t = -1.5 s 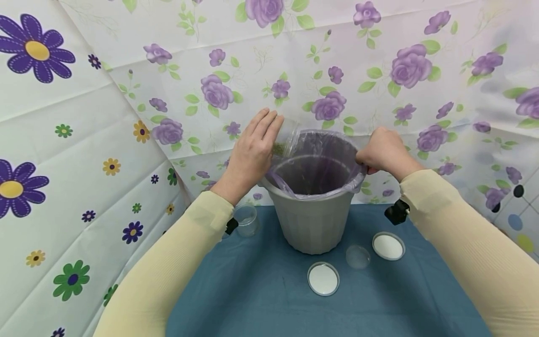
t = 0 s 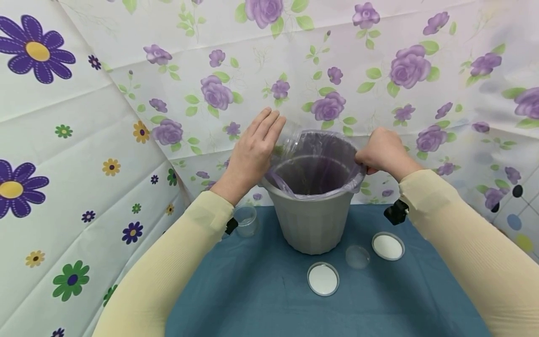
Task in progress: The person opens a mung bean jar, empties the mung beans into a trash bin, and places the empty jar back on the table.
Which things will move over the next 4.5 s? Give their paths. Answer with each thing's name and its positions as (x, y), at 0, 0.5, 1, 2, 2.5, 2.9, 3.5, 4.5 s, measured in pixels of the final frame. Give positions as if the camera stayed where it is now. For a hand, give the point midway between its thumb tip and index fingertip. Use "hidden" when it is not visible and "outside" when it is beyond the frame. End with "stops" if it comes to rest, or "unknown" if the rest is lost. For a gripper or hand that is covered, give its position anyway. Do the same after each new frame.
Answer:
clear plastic mung bean jar: (282, 138) (282, 138) (283, 138) (285, 140) (286, 143) (287, 143) (283, 141) (237, 149)
left hand: (271, 128) (272, 128) (276, 128) (279, 131) (280, 134) (279, 133) (276, 142) (238, 152)

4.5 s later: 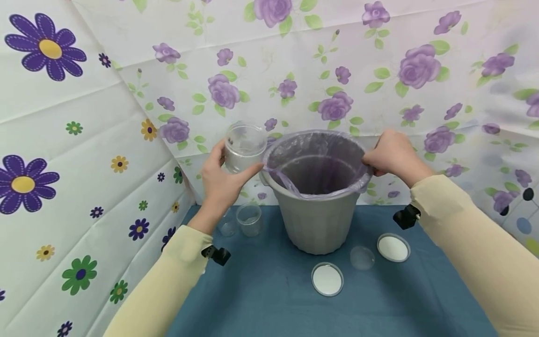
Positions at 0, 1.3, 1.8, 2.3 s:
clear plastic mung bean jar: (244, 148) (231, 238) (230, 242) (228, 244)
left hand: (245, 151) (230, 237) (230, 241) (228, 244)

